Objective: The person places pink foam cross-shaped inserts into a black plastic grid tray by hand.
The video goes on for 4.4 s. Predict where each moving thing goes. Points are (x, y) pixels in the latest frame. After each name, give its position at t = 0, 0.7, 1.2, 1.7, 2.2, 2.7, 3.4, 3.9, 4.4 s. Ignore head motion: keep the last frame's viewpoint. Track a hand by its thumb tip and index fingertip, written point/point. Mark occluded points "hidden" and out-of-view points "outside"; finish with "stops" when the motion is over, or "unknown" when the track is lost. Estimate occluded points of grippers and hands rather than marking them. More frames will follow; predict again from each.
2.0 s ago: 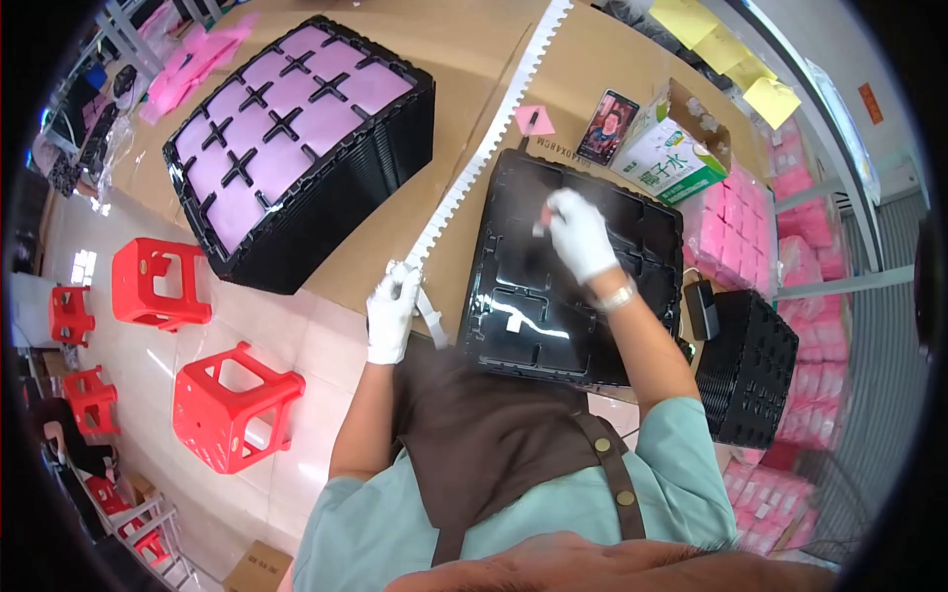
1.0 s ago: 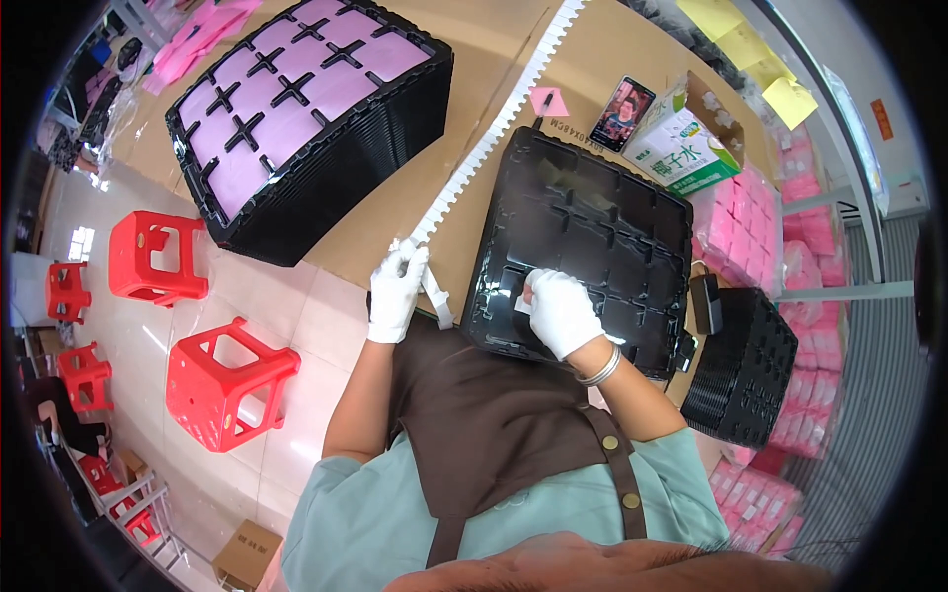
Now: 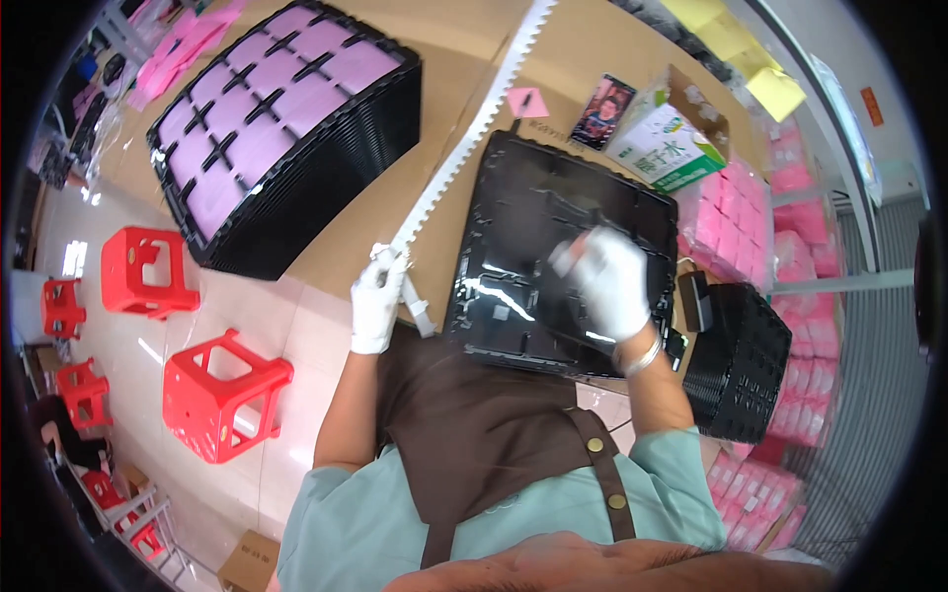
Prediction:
pink foam sheet with cross cutouts: hidden (728, 210) (734, 212) (670, 217) (546, 213) (546, 223) (525, 234) (551, 242) (571, 264)
long white strip of adhesive tabs: (472, 136) (507, 103) (613, 123) stops
left hand: (401, 263)/(399, 259) (402, 261)/(394, 262) (606, 299)/(603, 264) (661, 206)/(653, 211) (498, 216)/(484, 208) (471, 274)/(455, 246) (444, 290)/(432, 261) (457, 285)/(446, 259) (481, 303)/(460, 268)
right hand: (566, 259)/(575, 259) (698, 228)/(701, 220) (739, 232)/(739, 222) (726, 258)/(725, 242) (624, 239)/(629, 229) (620, 265)/(641, 255) (604, 278)/(619, 259) (636, 280)/(639, 286) (645, 336)/(650, 323)

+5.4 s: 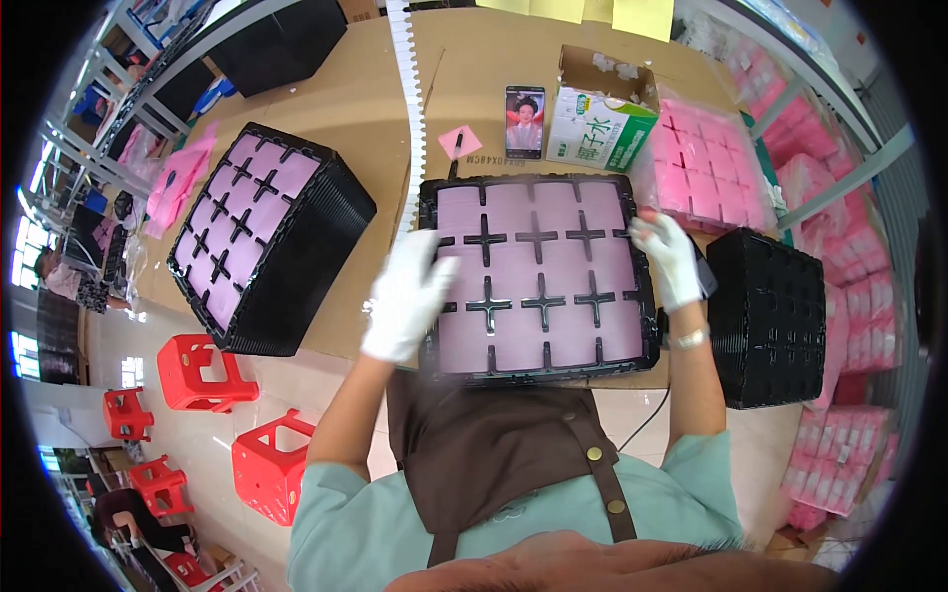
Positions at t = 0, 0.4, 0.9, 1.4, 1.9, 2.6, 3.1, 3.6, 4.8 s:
black plastic grid tray: (539, 275) (539, 275) (539, 275) (539, 275) (539, 275) (539, 275) (536, 271) (338, 195) (245, 224)
pink foam sheet with cross cutouts: (539, 275) (539, 275) (539, 275) (539, 275) (539, 275) (539, 275) (537, 271) (342, 194) (246, 223)
left hand: (454, 265)/(436, 235) (502, 246)/(484, 211) (492, 246)/(457, 205) (486, 310)/(480, 273) (462, 340)/(458, 304) (463, 347)/(463, 303) (442, 332)/(424, 312) (262, 320)/(246, 306) (212, 307)/(204, 304)
right hand: (642, 230)/(642, 215) (609, 192)/(607, 185) (602, 201)/(603, 199) (607, 270)/(606, 265) (627, 337)/(623, 303) (629, 335)/(621, 297) (660, 288)/(666, 275) (668, 289)/(653, 249) (548, 302)/(546, 284)

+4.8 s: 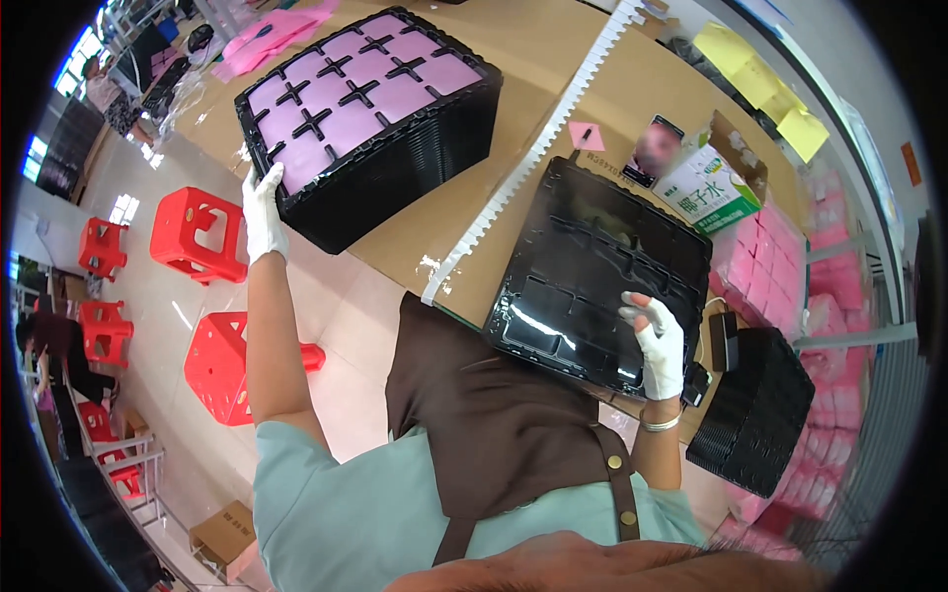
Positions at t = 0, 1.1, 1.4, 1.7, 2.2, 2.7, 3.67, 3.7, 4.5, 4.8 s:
long white strip of adhesive tabs: (539, 145) (539, 145) (539, 145) (543, 150) (545, 141) (548, 141) (561, 137) (560, 137) (546, 152) (550, 153)
small white tab: hidden hidden hidden hidden hidden (571, 226) (583, 199) stops
left hand: (280, 162)/(265, 157) (276, 154)/(269, 147) (298, 241)/(294, 235) (428, 310)/(424, 292) (452, 271)/(465, 266) (458, 262)/(465, 257) (444, 232)/(454, 227) (445, 233)/(454, 228) (521, 316)/(518, 321) (519, 332)/(521, 331)
right hand: (635, 315)/(632, 298) (623, 332)/(618, 319) (635, 331)/(627, 321) (630, 324)/(622, 316) (496, 311)/(496, 301) (579, 225)/(588, 220) (481, 283)/(483, 281) (482, 286)/(485, 285) (533, 294)/(542, 284) (523, 315)/(525, 315)

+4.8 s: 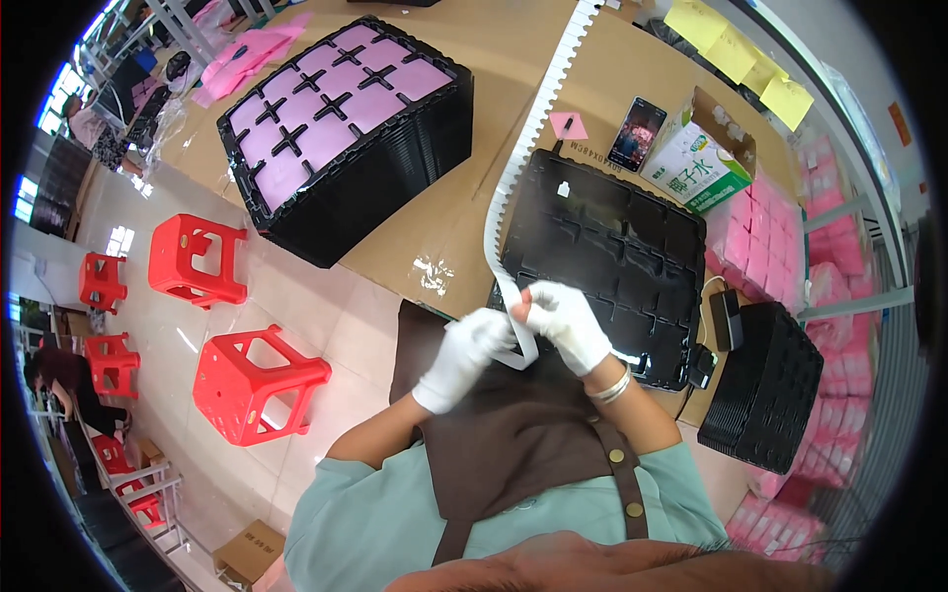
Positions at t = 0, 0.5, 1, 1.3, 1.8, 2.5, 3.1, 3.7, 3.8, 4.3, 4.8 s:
long white strip of adhesive tabs: (523, 145) (535, 136) (526, 125) (545, 129) (532, 134) (510, 135) (538, 139) stops
small white tab: hidden hidden hidden hidden hidden (660, 346) (660, 346) (661, 347) (661, 348) (661, 349) (686, 270)
left hand: (511, 329)/(514, 328) (527, 281)/(526, 290) (464, 249)/(471, 251) (520, 258)/(520, 273) (533, 265)/(542, 271) (451, 266)/(457, 270) (421, 270)/(396, 253) (518, 284)/(519, 274) (523, 286)/(522, 276) (533, 293)/(533, 283) (532, 293)/(531, 283)
right hand: (514, 312)/(517, 311) (532, 297)/(534, 294) (682, 242)/(686, 243) (649, 229)/(658, 219) (552, 298)/(557, 296) (668, 341)/(675, 337) (681, 351)/(675, 342) (680, 354)/(674, 345) (679, 351)/(674, 344) (670, 344)/(671, 345) (696, 267)/(694, 268)

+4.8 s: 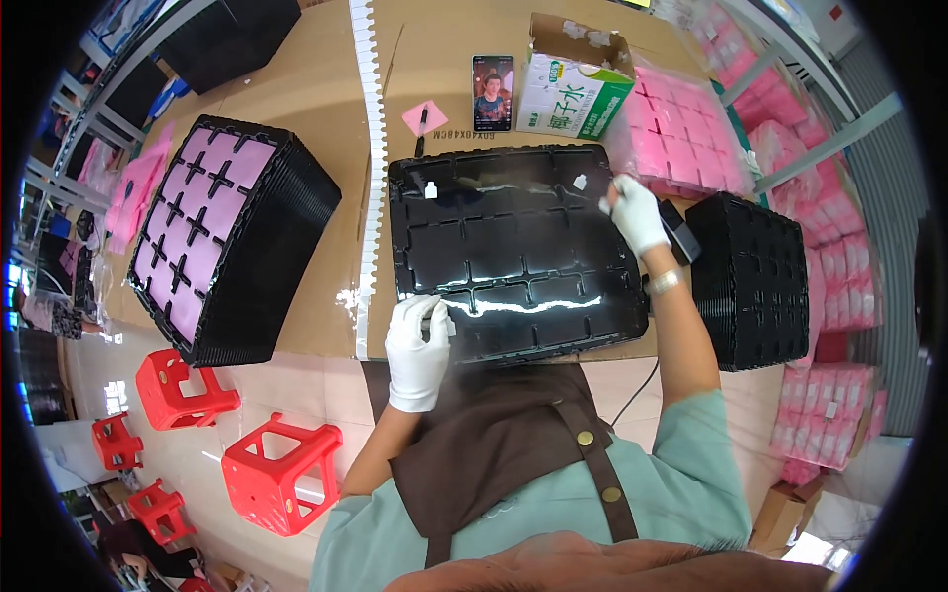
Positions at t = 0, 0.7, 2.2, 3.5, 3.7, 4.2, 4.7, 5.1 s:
long white strip of adhesive tabs: (378, 166) (378, 166) (378, 166) (362, 155) (363, 155) (360, 166) (357, 185) (358, 184)
left hand: (440, 309)/(435, 300) (446, 309)/(442, 301) (457, 311)/(450, 303) (367, 329)/(372, 323) (364, 330)/(367, 324) (364, 334)/(366, 328) stops
right hand: (614, 199)/(612, 200) (588, 182)/(589, 178) (573, 69)/(571, 62) (442, 193)/(449, 187) (442, 188)/(448, 183) (447, 195)/(447, 198) (469, 328)/(463, 324) (472, 319)/(466, 317)

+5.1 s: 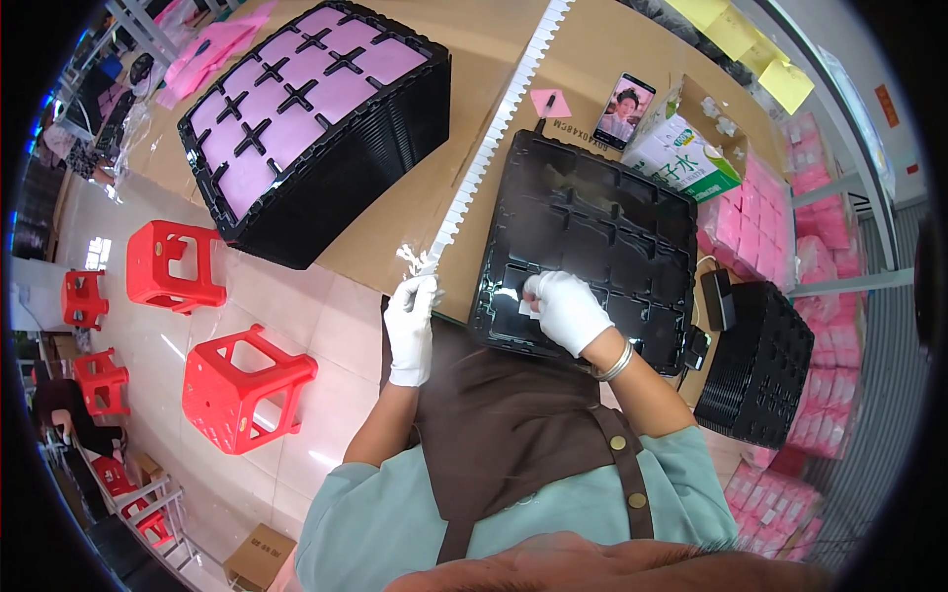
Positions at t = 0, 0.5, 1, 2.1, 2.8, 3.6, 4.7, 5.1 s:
pink foam sheet with cross cutouts: (751, 219) (751, 219) (751, 219) (757, 212) (771, 217) (619, 196) (608, 262) (605, 259)
long white strip of adhesive tabs: (495, 133) (490, 134) (491, 136) (537, 102) stops
left hand: (428, 284)/(432, 279) (428, 281)/(432, 278) (425, 284)/(430, 280) (392, 281)/(394, 278) (707, 218)/(697, 254) (546, 231)/(537, 220) (536, 279)/(512, 233) (521, 289)/(497, 233)
right hand: (538, 304)/(534, 301) (538, 312)/(537, 308) (533, 302)/(536, 301) (723, 225)/(726, 221) (758, 247)/(760, 241) (680, 257)/(668, 250) (660, 344)/(655, 339) (657, 348)/(655, 340)

